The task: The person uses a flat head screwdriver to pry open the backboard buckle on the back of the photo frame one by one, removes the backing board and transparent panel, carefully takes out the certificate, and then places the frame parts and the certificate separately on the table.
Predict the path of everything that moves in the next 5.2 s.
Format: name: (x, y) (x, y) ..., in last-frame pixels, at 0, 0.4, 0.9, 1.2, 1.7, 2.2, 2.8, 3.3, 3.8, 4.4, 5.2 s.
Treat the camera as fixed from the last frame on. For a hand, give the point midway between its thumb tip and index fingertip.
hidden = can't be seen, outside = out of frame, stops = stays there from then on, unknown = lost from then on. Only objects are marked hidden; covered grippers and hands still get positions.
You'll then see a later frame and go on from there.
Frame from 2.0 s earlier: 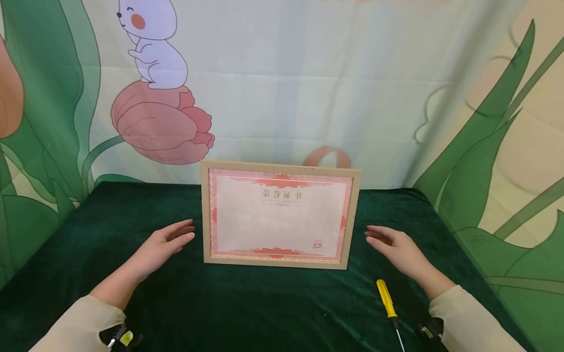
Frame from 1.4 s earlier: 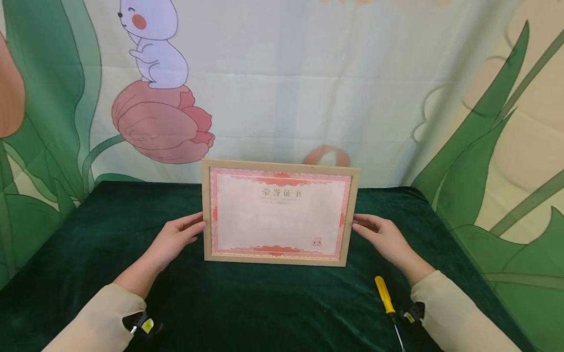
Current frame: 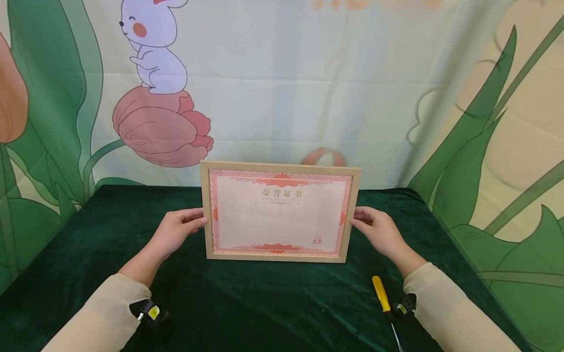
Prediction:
wooden photo frame with certificate: (279, 212) (282, 211) (282, 212) (282, 213) (284, 215) (284, 218) (284, 219) (284, 220) (285, 224) (286, 232) (287, 244)
right hand: (344, 213) (347, 211) (347, 212) (349, 213) (350, 216) (351, 216) (351, 219) (351, 219) (352, 223) (355, 230) (357, 243)

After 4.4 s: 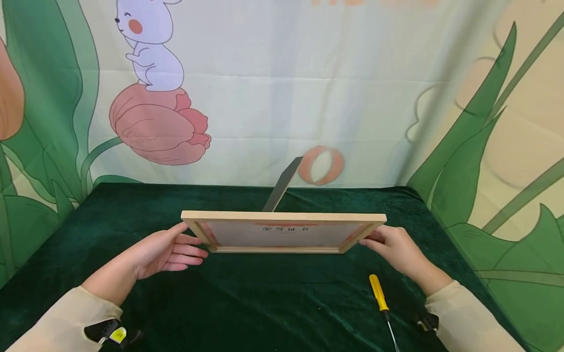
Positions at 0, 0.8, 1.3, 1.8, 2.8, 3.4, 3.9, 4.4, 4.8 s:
wooden photo frame with certificate: (283, 232) (284, 244) (286, 250) (283, 249) (280, 261) (280, 273) (282, 278) stops
left hand: (203, 227) (207, 235) (207, 240) (207, 239) (207, 246) (212, 266) (216, 269) (217, 272) (217, 274)
right hand: (352, 230) (354, 243) (357, 241) (356, 243) (351, 249) (348, 255) (348, 262) (343, 264) (343, 262)

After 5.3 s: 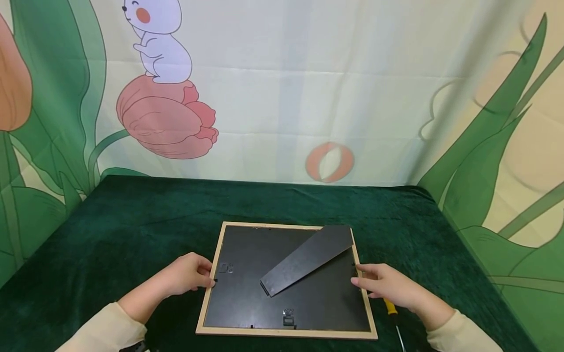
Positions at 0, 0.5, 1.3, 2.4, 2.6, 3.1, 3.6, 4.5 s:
yellow-handled flat head screwdriver: (392, 313) (392, 313) (395, 311) (321, 256) (307, 260) (278, 271) (259, 274) (250, 276)
left hand: (222, 271) (223, 272) (226, 285) (226, 286) (225, 287) (226, 286) (226, 278) unknown
right hand: (347, 264) (348, 265) (377, 280) (329, 244) (311, 248) (284, 265) (266, 268) (259, 270)

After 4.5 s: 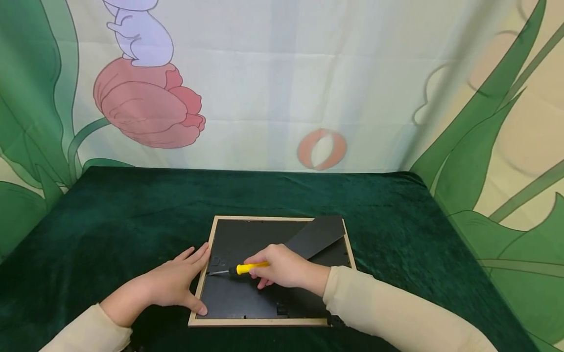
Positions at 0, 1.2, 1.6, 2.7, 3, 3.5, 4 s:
yellow-handled flat head screwdriver: (241, 269) (222, 263) (225, 260) (192, 253) (211, 251) (227, 262) (273, 269)
right hand: (251, 262) (228, 256) (232, 250) (202, 255) (212, 252) (237, 251) (278, 247)

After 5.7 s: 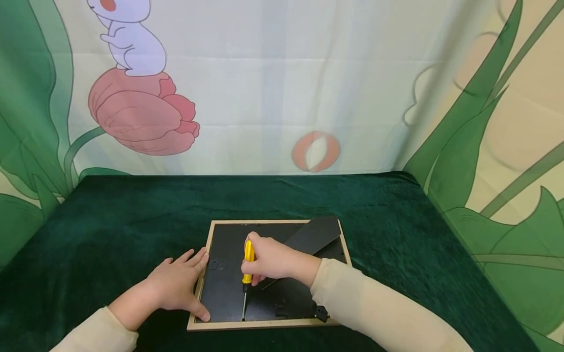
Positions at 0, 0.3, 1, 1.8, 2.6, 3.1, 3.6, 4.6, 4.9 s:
yellow-handled flat head screwdriver: (247, 280) (241, 277) (251, 281) (248, 279) (249, 285) (250, 301) (252, 312) (309, 265) (311, 271)
right hand: (246, 256) (240, 266) (252, 258) (248, 255) (248, 265) (253, 285) (256, 296) (304, 238) (304, 243)

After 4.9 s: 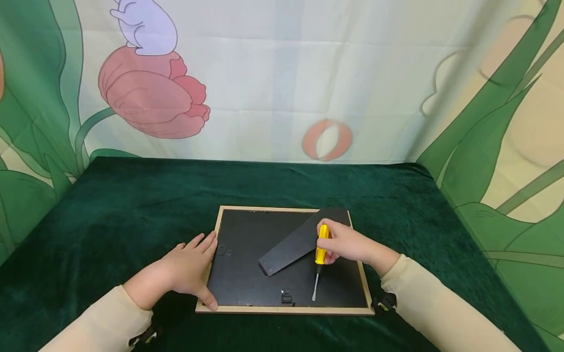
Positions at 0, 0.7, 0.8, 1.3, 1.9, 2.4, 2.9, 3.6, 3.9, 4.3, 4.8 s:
yellow-handled flat head screwdriver: (320, 261) (303, 264) (303, 264) (304, 268) (302, 281) (304, 301) (309, 274) (324, 215) (301, 217) (285, 216) (281, 218)
right hand: (313, 234) (300, 238) (301, 239) (302, 243) (300, 265) (303, 290) (308, 262) (320, 212) (299, 216) (283, 216) (281, 217)

